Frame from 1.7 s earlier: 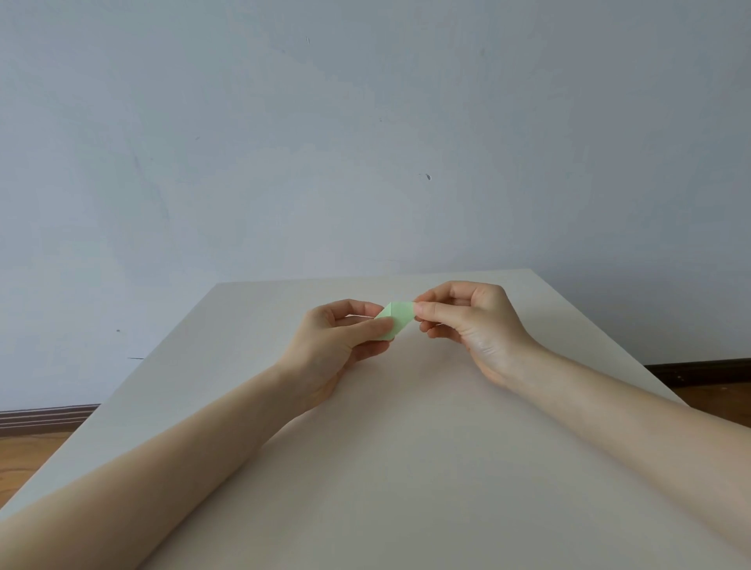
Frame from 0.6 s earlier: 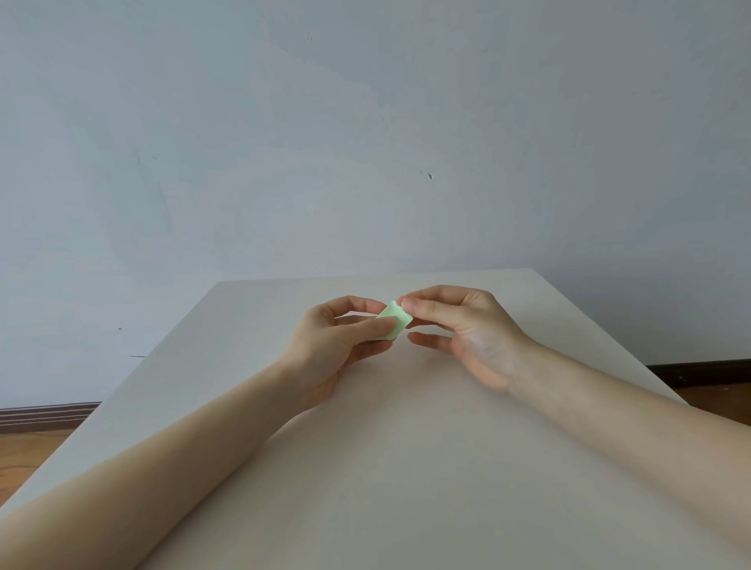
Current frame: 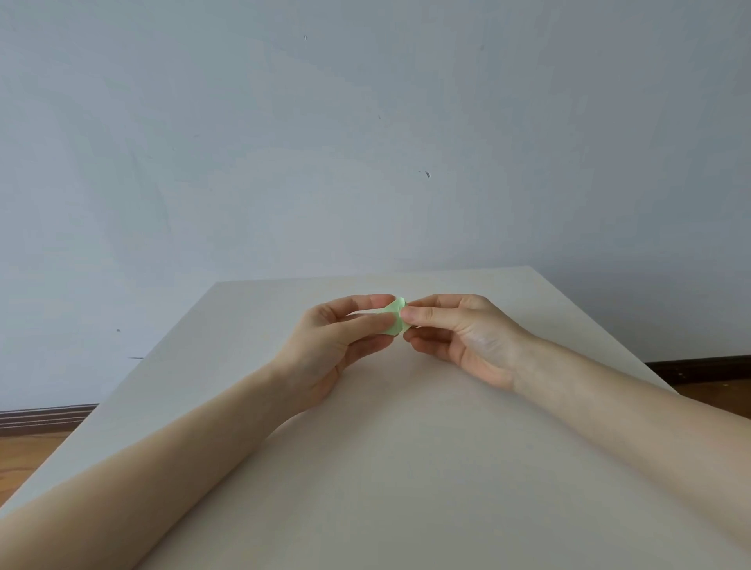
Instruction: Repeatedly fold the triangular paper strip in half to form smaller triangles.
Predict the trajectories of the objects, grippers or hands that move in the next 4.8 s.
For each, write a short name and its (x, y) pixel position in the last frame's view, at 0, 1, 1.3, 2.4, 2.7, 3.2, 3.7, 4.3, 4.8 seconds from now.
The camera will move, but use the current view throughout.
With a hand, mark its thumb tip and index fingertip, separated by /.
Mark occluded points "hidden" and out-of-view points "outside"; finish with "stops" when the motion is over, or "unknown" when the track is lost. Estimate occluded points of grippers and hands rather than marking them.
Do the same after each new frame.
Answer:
left hand: (393, 317)/(400, 303) (398, 331)/(397, 318) (398, 331)/(397, 315) (389, 321)/(401, 308) (391, 324)/(401, 311) (395, 332)/(398, 316) (398, 333)/(395, 317) (403, 341)/(398, 322) (402, 342)/(401, 324)
right hand: (399, 316)/(396, 316) (399, 310)/(393, 316) (402, 308)/(400, 311) (400, 316)/(404, 311) (402, 315)/(406, 311) (403, 314)/(407, 309) (400, 316)/(404, 313) (406, 308)/(408, 316) (409, 306)/(414, 317)

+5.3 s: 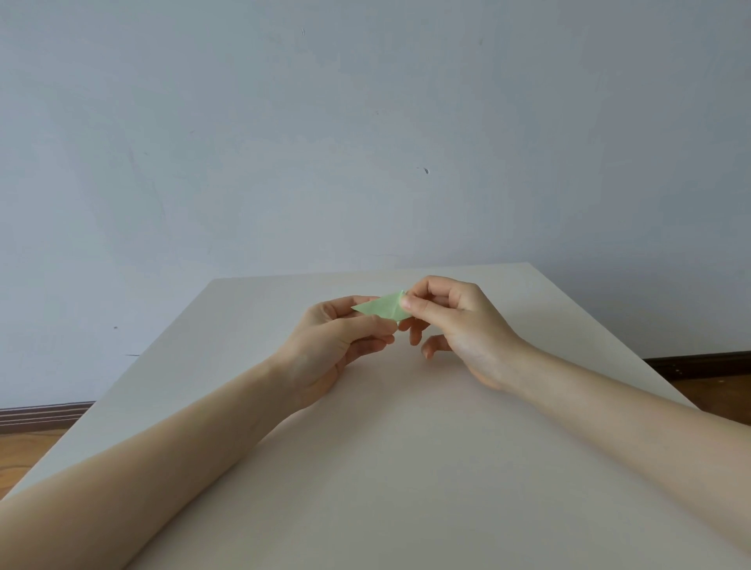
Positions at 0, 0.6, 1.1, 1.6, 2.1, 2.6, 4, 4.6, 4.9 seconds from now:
light green folded paper: (387, 307) (389, 308) (384, 302) (387, 298) (385, 298) (386, 305) (397, 318) stops
left hand: (394, 327)/(400, 313) (396, 328)/(403, 312) (391, 324)/(393, 305) (382, 310)/(379, 295) (390, 315)/(381, 301) (391, 322)/(384, 308) (400, 339)/(396, 321) (393, 330)/(391, 324) (388, 317)/(393, 322)
right hand: (400, 299)/(401, 315) (404, 291)/(423, 321) (401, 302)/(405, 316) (391, 318)/(394, 330) (390, 323)/(392, 334) (396, 327)/(395, 337) (400, 301)/(397, 296) (404, 310)/(403, 299) (406, 304)/(403, 296)

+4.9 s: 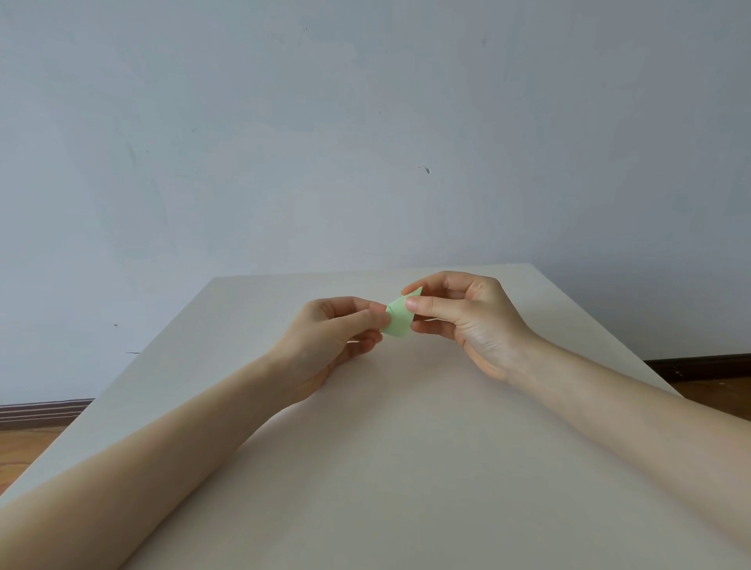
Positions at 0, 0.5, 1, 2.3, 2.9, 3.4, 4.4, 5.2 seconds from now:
right hand: (406, 304)/(403, 296) (408, 300)/(404, 295) (406, 302)/(396, 290) (394, 319)/(391, 306) (399, 316)/(400, 304) (397, 320)/(402, 307) (397, 323)/(408, 308) (393, 317)/(400, 310)

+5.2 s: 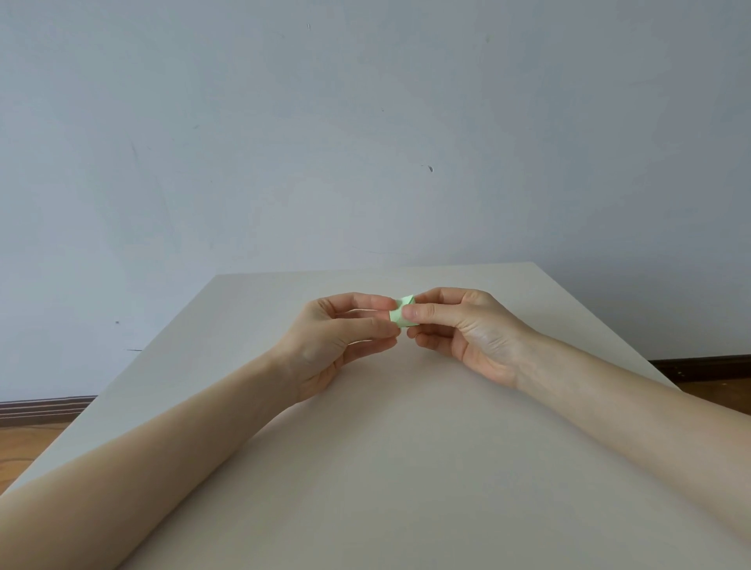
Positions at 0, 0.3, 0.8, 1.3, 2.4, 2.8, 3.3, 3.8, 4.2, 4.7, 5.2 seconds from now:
light green folded paper: (401, 311) (401, 314) (402, 316) (402, 319) (394, 312) (392, 310) (388, 303) (391, 307) (402, 314) stops
left hand: (397, 329)/(396, 312) (394, 330)/(379, 318) (396, 331)/(379, 321) (394, 333)/(377, 319) (387, 326)/(370, 311) (386, 322)/(373, 307) (382, 319)/(377, 298) (383, 313)/(384, 301) (396, 307)/(394, 309) (393, 305)/(394, 313) (390, 305)/(392, 314)
right hand: (397, 315)/(404, 308) (401, 309)/(406, 309) (403, 303)/(415, 313) (405, 299)/(422, 322) (408, 301)/(419, 327) (398, 311)/(406, 328) (411, 299)/(408, 311) (397, 311)/(398, 304) (402, 303)/(398, 308) (404, 299)/(403, 306) (410, 300)/(409, 307)

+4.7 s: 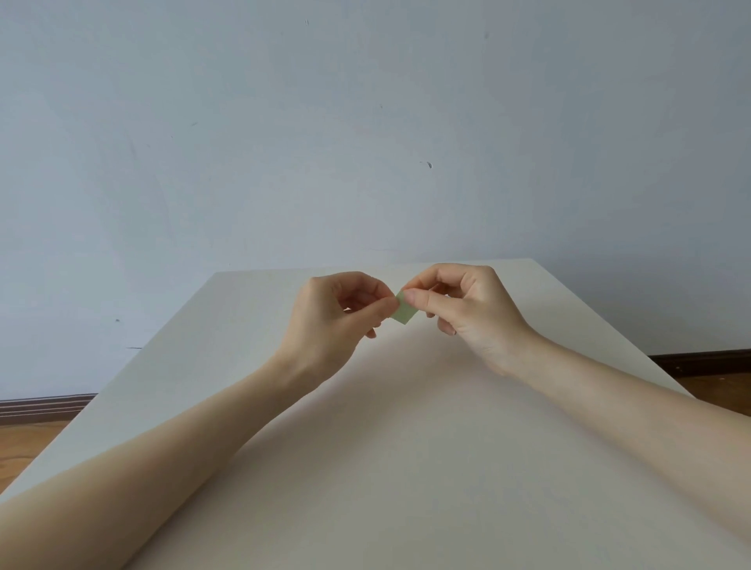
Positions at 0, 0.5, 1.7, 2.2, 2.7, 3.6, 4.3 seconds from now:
left hand: (393, 300)/(393, 308) (389, 300)/(391, 309) (387, 296)/(391, 303) (381, 296)/(384, 301) (376, 292)/(384, 283) (382, 309)/(385, 297) (379, 309)/(382, 294)
right hand: (404, 294)/(403, 301) (410, 295)/(409, 302) (413, 293)/(412, 297) (406, 292)/(408, 300) (407, 302)/(408, 296) (399, 323)/(395, 307) (397, 327)/(407, 323)

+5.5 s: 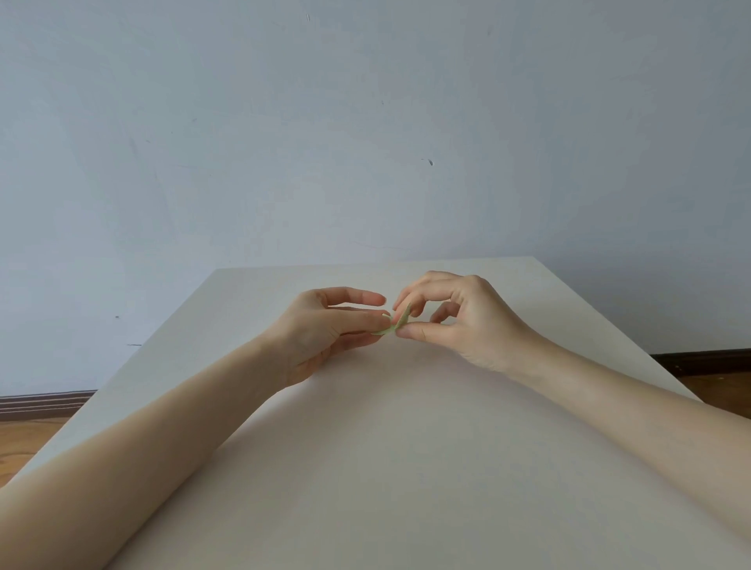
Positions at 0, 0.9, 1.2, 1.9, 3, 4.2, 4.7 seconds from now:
light green folded paper: (398, 323) (407, 300) (405, 300) (402, 301) (408, 293) (400, 292) (403, 300)
left hand: (390, 321)/(386, 305) (399, 323)/(396, 295) (397, 324)/(395, 294) (406, 325)/(399, 295) (396, 309)/(395, 304) (385, 306)/(388, 298) (397, 312)/(394, 302)
right hand: (394, 333)/(392, 325) (405, 310)/(413, 303) (401, 310)/(412, 304) (401, 314)/(414, 306) (408, 305)/(418, 295) (410, 288)/(401, 288) (413, 292)/(403, 292)

